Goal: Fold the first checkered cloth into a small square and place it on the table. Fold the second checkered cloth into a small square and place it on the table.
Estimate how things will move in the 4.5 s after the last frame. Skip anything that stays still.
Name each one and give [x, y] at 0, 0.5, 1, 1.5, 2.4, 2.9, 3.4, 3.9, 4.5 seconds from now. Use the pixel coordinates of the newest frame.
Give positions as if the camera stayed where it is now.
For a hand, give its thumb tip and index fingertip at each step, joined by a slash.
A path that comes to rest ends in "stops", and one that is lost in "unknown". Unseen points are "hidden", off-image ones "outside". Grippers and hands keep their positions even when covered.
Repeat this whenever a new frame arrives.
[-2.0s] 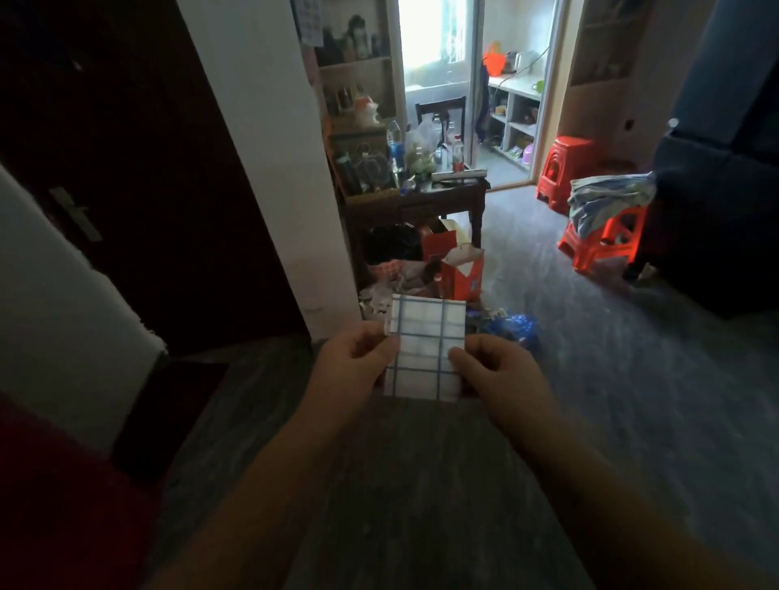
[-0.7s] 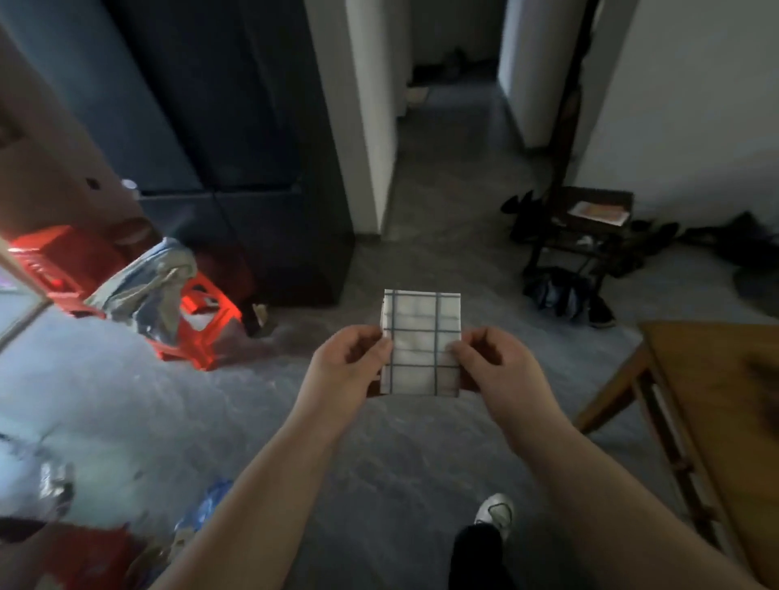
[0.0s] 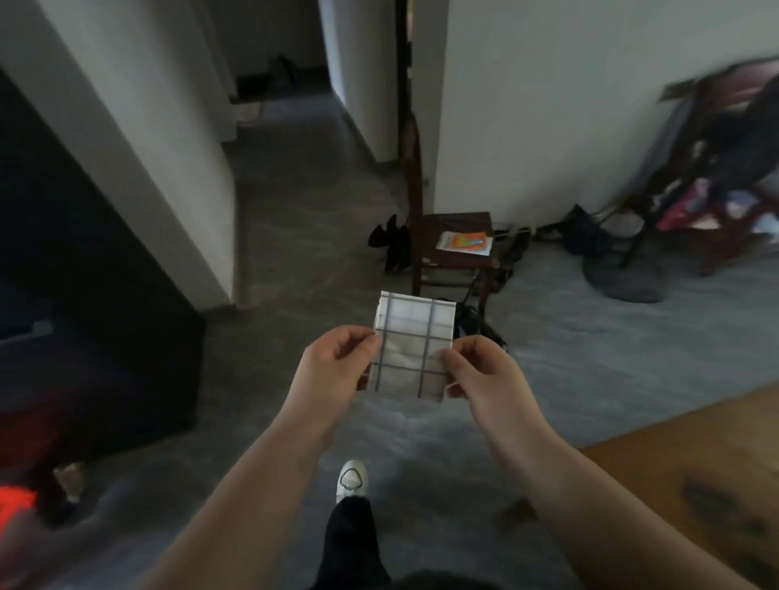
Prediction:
small folded white checkered cloth: [411, 347] [493, 235] [650, 287] [741, 453] [666, 482] [673, 487] stops
left hand: [377, 335]/[385, 336] [472, 220]/[477, 224] [639, 264]/[640, 267] [753, 427]/[749, 430] [686, 460]/[687, 477] [744, 537]/outside outside unknown
right hand: [443, 353]/[443, 361] [513, 243]/[509, 245] [664, 300]/[662, 299] [748, 466]/[757, 474] [639, 464]/[654, 483] [649, 540]/outside outside unknown

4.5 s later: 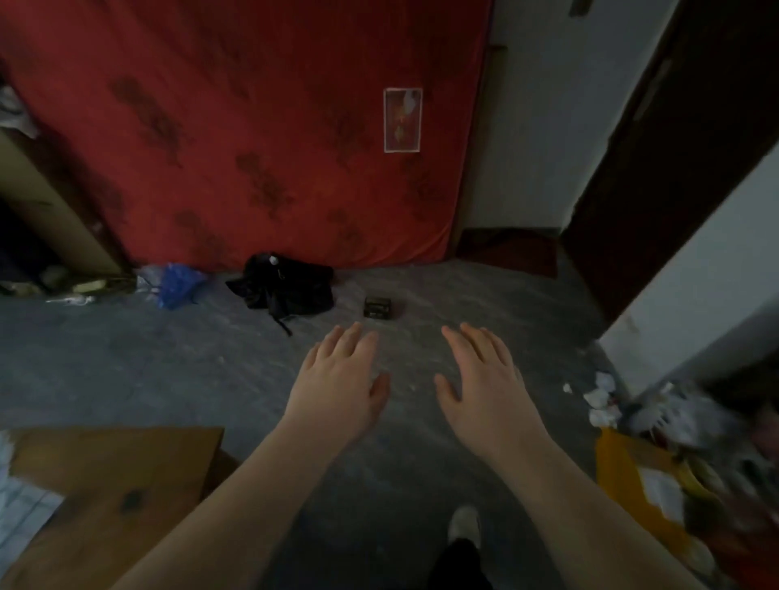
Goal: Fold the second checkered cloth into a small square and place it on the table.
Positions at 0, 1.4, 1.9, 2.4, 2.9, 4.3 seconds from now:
white checkered cloth: [12, 517] [12, 517] [12, 517] [12, 517] outside outside
left hand: [388, 368]/[374, 323] [138, 169]/[112, 162] outside outside outside outside
right hand: [437, 371]/[449, 321] [160, 153]/[153, 143] [14, 193]/outside outside outside outside

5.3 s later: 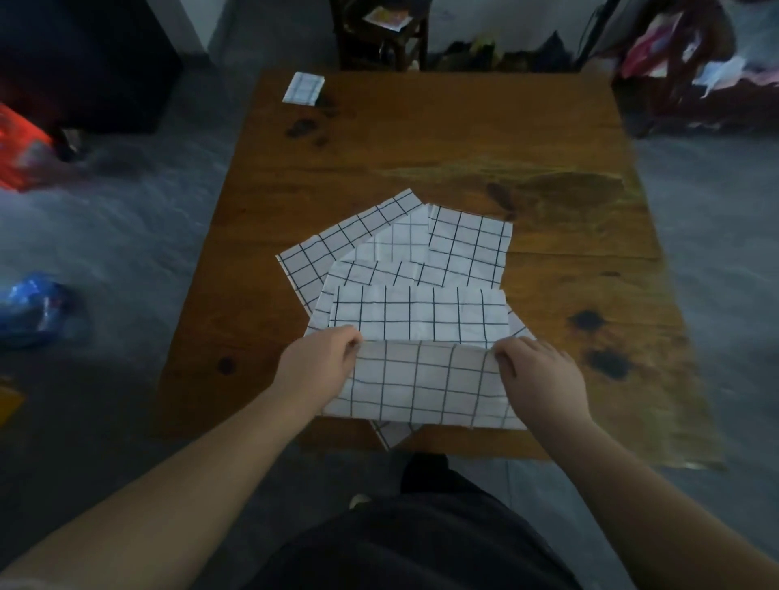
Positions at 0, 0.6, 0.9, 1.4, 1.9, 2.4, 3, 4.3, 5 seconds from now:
white checkered cloth: [421, 359] [424, 345] [417, 340] [421, 339] [421, 337] [420, 340] [416, 318] [432, 21] outside
left hand: [360, 344]/[362, 348] [360, 299]/[359, 296] [365, 318]/[363, 288] [376, 386]/[387, 377] [406, 402]/[409, 392] [407, 398]/[411, 387] [382, 300]/[385, 300] unknown
right hand: [504, 353]/[498, 354] [475, 290]/[473, 282] [466, 316]/[461, 307] [440, 401]/[433, 396] [443, 397]/[441, 395] [444, 391]/[438, 390] [443, 300]/[440, 305] unknown

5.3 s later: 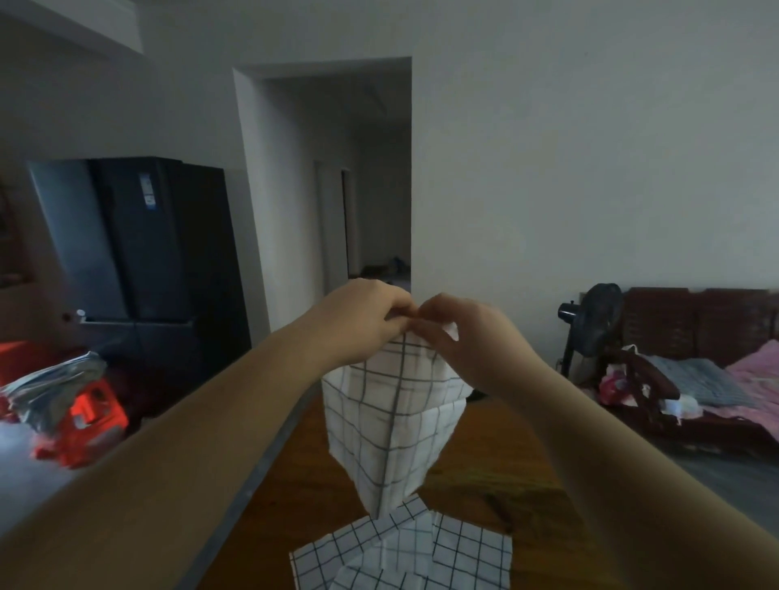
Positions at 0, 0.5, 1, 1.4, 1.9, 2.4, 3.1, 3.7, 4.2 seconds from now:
white checkered cloth: [392, 414] [412, 417] [406, 421] [416, 462] [403, 424] [343, 405] [378, 419] [404, 380] [389, 394]
left hand: [418, 316]/[424, 320] [365, 326]/[369, 332] [325, 338]/[331, 319] [411, 352]/[410, 356] [358, 331]/[359, 335] [360, 326]/[362, 327] [359, 338]/[362, 338] [373, 329]/[378, 330] [370, 326]/[374, 334]
right hand: [411, 323]/[412, 317] [434, 330]/[432, 339] [429, 341]/[427, 348] [411, 349]/[407, 352] [480, 341]/[476, 348] [434, 342]/[429, 319] [398, 327]/[396, 332] [440, 326]/[436, 335] [451, 337]/[446, 341]

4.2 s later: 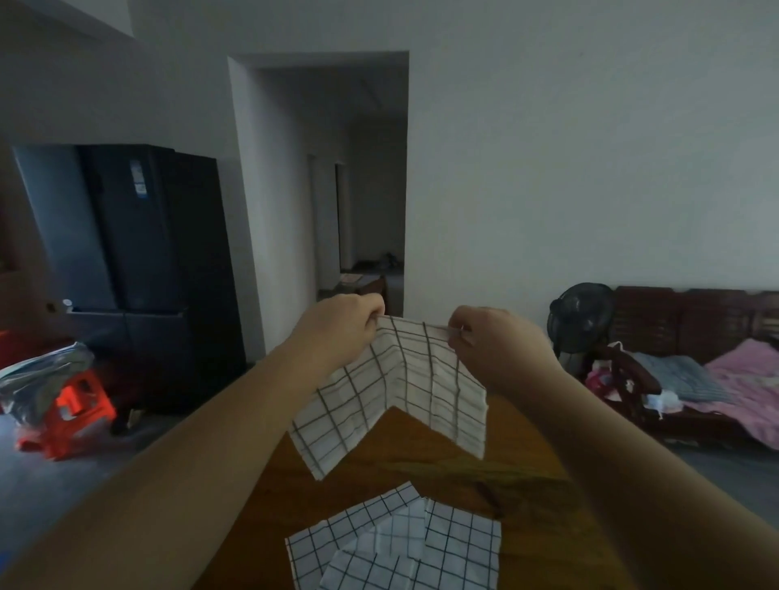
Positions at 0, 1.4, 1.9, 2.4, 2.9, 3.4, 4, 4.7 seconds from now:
white checkered cloth: [392, 380] [378, 369] [405, 418] [428, 404] [412, 414] [416, 419] [429, 410] [416, 407]
left hand: [374, 314]/[377, 322] [346, 304]/[365, 299] [394, 323]/[415, 322] [409, 324]/[414, 320] [417, 327]/[423, 324] [403, 347]/[407, 345] [373, 353]/[379, 346] [380, 347]/[388, 335]
right hand: [453, 325]/[447, 329] [421, 378]/[427, 332] [411, 369]/[417, 363] [429, 357]/[437, 358] [428, 337]/[426, 345] [432, 334]/[426, 342] [452, 321]/[441, 329] [423, 325]/[413, 332]

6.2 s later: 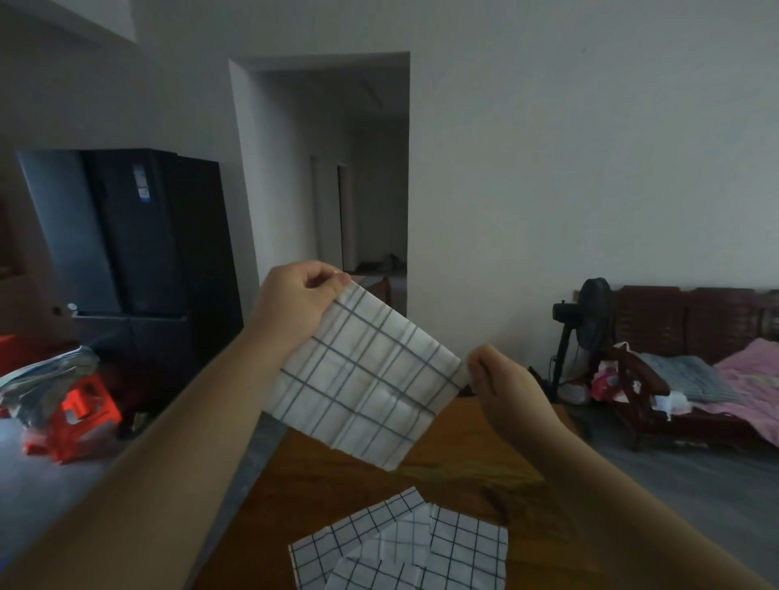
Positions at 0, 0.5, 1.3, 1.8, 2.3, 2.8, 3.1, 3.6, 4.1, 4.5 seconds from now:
white checkered cloth: [365, 375] [358, 405] [340, 372] [339, 392] [362, 397] [420, 434] [406, 439] [408, 431] [394, 424] [409, 436]
left hand: [345, 271]/[350, 277] [386, 317]/[393, 322] [329, 265]/[338, 269] [364, 283]/[372, 289] [355, 289]/[363, 295] [413, 355]/[412, 339] [431, 373]/[430, 360] [414, 363]/[419, 364] [370, 349]/[376, 340] [386, 358]/[394, 359]
right hand: [469, 364]/[469, 379] [407, 344]/[400, 338] [447, 378]/[443, 394] [408, 367]/[402, 346] [413, 371]/[407, 371] [425, 365]/[421, 365] [424, 373]/[420, 369] [425, 378]/[430, 364] [437, 370]/[434, 373] [435, 370]/[430, 368]

